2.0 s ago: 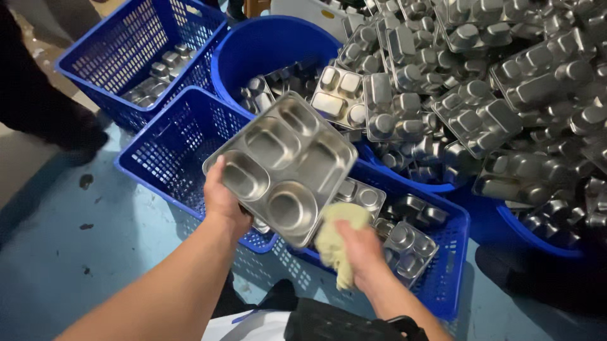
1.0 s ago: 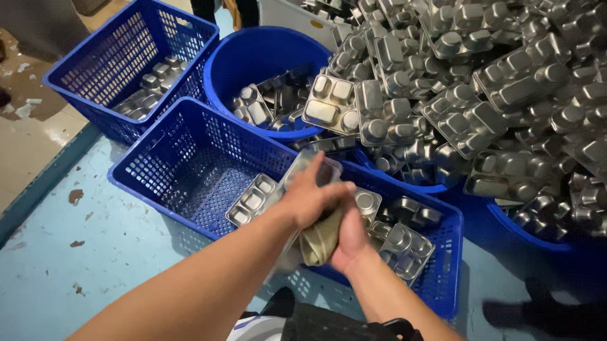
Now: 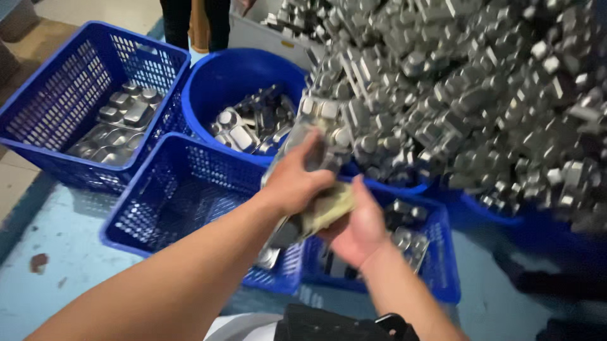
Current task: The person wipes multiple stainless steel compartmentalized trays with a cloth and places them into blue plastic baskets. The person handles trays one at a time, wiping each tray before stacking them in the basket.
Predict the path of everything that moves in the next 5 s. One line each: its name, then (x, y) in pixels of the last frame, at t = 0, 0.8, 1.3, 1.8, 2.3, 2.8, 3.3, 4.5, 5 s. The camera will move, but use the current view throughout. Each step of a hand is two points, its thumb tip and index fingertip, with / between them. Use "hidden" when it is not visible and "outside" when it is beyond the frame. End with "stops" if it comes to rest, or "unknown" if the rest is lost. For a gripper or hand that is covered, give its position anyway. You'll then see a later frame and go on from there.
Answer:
steel compartment tray: (294, 185) (282, 217) (263, 238) (264, 226) stops
steel compartment tray: (410, 250) (410, 250) (410, 250) (410, 250) (410, 250) (410, 250) (412, 247) (427, 189) (462, 181)
pale yellow cloth: (327, 208) (282, 281) (265, 290) (275, 288) (345, 289) (431, 292) (457, 301) (438, 215) (506, 250)
left hand: (333, 183)/(326, 139) (213, 208)/(227, 208) (213, 236)/(211, 236) (245, 256)/(238, 236) (358, 275)/(355, 277) (429, 311)/(418, 291) (411, 240)/(396, 231) (451, 198)/(442, 200) (489, 189)/(476, 204)
right hand: (364, 173)/(322, 177) (291, 236)/(294, 232) (277, 268)/(279, 265) (288, 271)/(283, 267) (376, 286)/(380, 288) (446, 293)/(425, 285) (476, 301)/(458, 298) (433, 242)/(427, 220) (502, 234)/(477, 209)

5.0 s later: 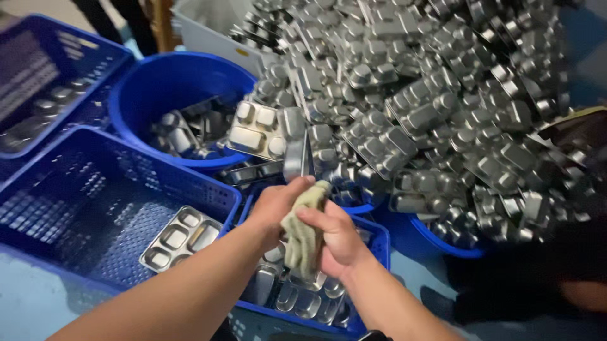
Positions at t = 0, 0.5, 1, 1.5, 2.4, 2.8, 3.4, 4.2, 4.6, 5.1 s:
steel compartment tray: (303, 175) (301, 229) (343, 286) (248, 287) (250, 227) (281, 223) (286, 230) (253, 156) (295, 180) (268, 136)
pale yellow cloth: (305, 232) (348, 323) (329, 283) (312, 248) (306, 191) (326, 191) (306, 230) (326, 262) (350, 125) (303, 183)
left hand: (307, 179)/(309, 196) (318, 252)/(312, 246) (310, 332)/(315, 288) (172, 316)/(195, 276) (213, 236)/(230, 213) (251, 231)/(262, 206) (280, 230)/(272, 194) (208, 154)/(226, 158) (273, 183)/(281, 187) (241, 138)/(256, 148)
right hand: (295, 215)/(290, 195) (333, 303)/(327, 289) (367, 258)/(354, 255) (316, 214)/(318, 214) (271, 197)/(295, 195) (309, 190)/(325, 177) (307, 178)/(292, 177) (309, 220)/(305, 222) (327, 135)/(328, 139) (294, 204)/(292, 191)

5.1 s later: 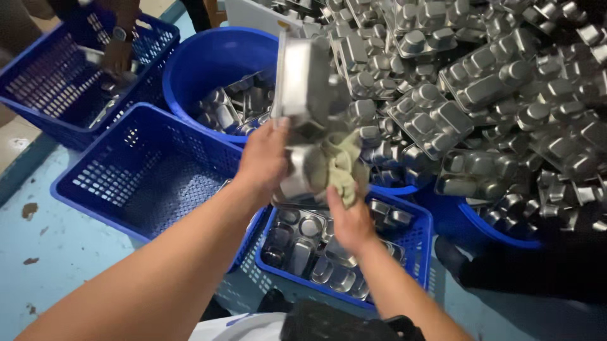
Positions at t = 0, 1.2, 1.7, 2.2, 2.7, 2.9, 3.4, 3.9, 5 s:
steel compartment tray: (311, 118) (320, 181) (334, 180) (262, 170) (273, 200) (273, 196) (263, 170) (227, 208) (221, 206)
pale yellow cloth: (343, 166) (366, 180) (343, 193) (318, 207) (291, 221) (272, 204) (218, 181) (187, 257) (218, 258)
left hand: (287, 122)/(300, 131) (320, 177)/(334, 183) (306, 215)/(320, 201) (237, 189)/(243, 167) (158, 154)/(190, 166) (159, 158)/(202, 150) (133, 151)/(176, 130) (125, 174)/(145, 178) (223, 256)/(243, 247)
right hand: (334, 186)/(332, 174) (370, 170)/(350, 183) (393, 167)/(368, 158) (254, 172)/(242, 174) (275, 212)/(268, 224) (251, 222)/(265, 210) (235, 162)/(228, 162) (202, 232)/(201, 235) (234, 257)/(237, 243)

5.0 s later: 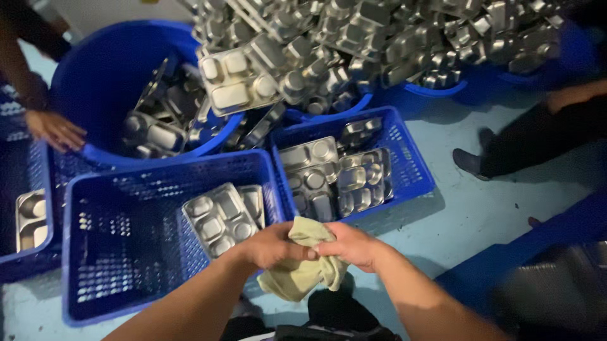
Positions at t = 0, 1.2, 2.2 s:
steel compartment tray: (364, 181) (364, 181) (403, 143)
pale yellow cloth: (303, 260) (456, 169) (433, 155)
left hand: (310, 255)/(311, 237) (380, 202)/(364, 200) (388, 154)/(385, 137)
right hand: (317, 249)/(304, 238) (476, 151)/(450, 157) (448, 124)/(426, 141)

